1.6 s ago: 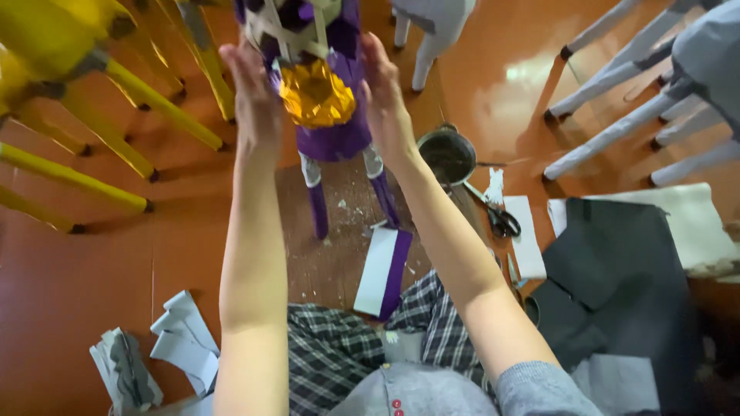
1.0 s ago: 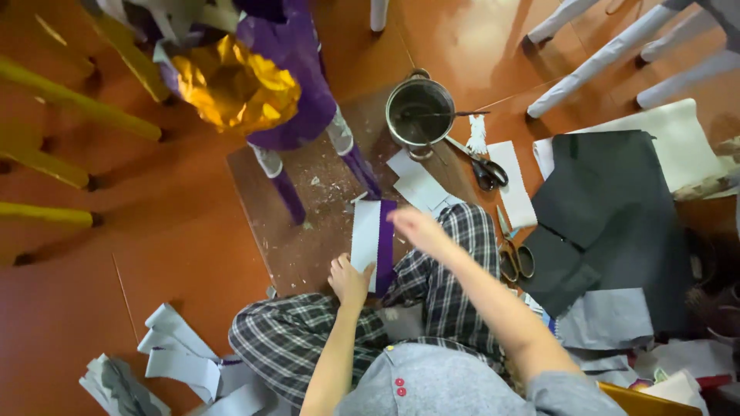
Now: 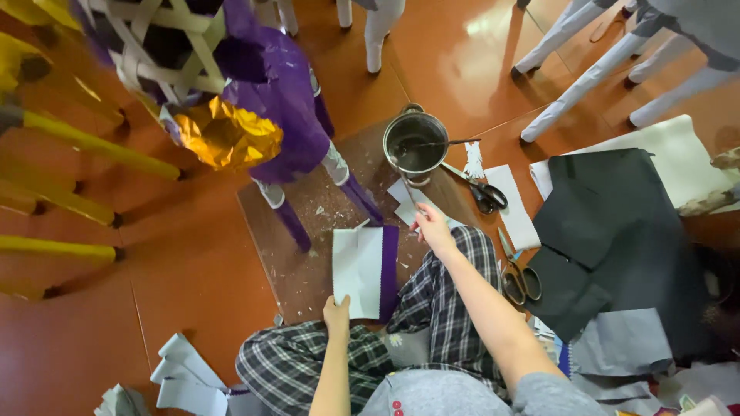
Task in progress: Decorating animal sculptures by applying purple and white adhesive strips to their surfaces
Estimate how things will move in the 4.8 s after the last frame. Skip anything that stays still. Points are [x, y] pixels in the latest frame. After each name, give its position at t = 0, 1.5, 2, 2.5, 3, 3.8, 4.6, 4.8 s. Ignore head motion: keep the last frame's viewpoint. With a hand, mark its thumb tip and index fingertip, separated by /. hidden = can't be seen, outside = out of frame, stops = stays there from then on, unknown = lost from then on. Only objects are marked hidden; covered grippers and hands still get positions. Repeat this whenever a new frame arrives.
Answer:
purple paper strip with white backing: [349, 273] [333, 274] [330, 276] [334, 285] [333, 285] [335, 288] [321, 304] [306, 319]
thin glue brush: [412, 199] [366, 318] [378, 331] [339, 265] [353, 270] [360, 256] [426, 167] [426, 167]
left hand: [351, 295]/[338, 295] [344, 299]/[346, 300] [337, 298]/[339, 303] [342, 307]/[344, 308] [338, 304]/[340, 308] [345, 304]/[345, 304] [321, 281]/[332, 278] [311, 304]/[315, 273]
right hand: [418, 214]/[417, 203] [395, 335]/[388, 327] [404, 351]/[396, 342] [356, 289]/[346, 273] [375, 298]/[359, 280] [368, 276]/[361, 262] [335, 296]/[320, 296] [329, 280]/[325, 284]

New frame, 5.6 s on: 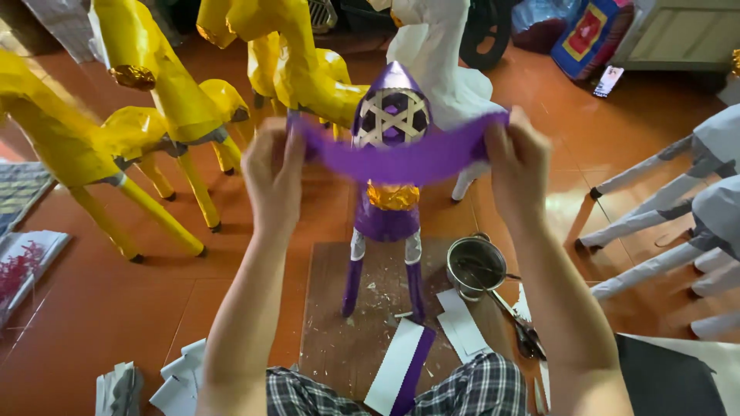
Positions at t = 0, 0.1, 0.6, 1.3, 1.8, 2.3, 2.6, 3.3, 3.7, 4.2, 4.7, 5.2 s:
purple paper strip with white backing: [399, 163] [398, 99] [393, 96] [390, 95] [394, 96] [390, 103] [392, 114] hidden hidden hidden hidden hidden
purple paper strip with white backing: [394, 365] [394, 365] [394, 365] [394, 365] [394, 365] [394, 365] [394, 365] [402, 356] [406, 351] [391, 359] [380, 350] [378, 352]
thin glue brush: [487, 290] [487, 290] [487, 290] [487, 290] [487, 290] [487, 290] [487, 290] [487, 290] [486, 286] [464, 308] [469, 333] [386, 338]
left hand: [301, 123]/[311, 136] [285, 72]/[298, 96] [309, 79]/[318, 106] [358, 113]/[362, 124] [351, 119]/[359, 105] [375, 162]/[381, 146] [358, 168]/[360, 151] [395, 387]/[378, 372] [390, 383]/[380, 369] [378, 381]/[373, 375] [368, 378]/[365, 373] [369, 379]/[365, 375]
right hand: [497, 121]/[484, 152] [496, 76]/[485, 112] [468, 93]/[460, 119] [435, 104]/[421, 107] [448, 109]/[438, 88] [429, 142]/[416, 127] [433, 144]/[410, 133] [440, 324]/[437, 324] [491, 293]/[488, 294] [469, 316]/[461, 318] [466, 347]/[457, 342] [405, 357]/[396, 345]

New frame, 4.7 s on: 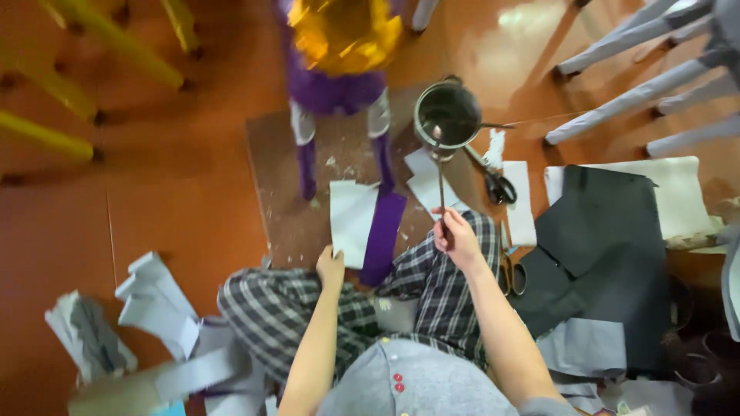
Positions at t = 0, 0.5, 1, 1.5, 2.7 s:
purple paper strip with white backing: [348, 223] [340, 226] [338, 218] [337, 220] [335, 236]
thin glue brush: [442, 194] [340, 213] [353, 268] [372, 268] [344, 217]
right hand: [442, 213]/[432, 208] [377, 229]/[365, 219] [398, 293]/[390, 284] [408, 298]/[398, 285] [372, 237]/[361, 224]

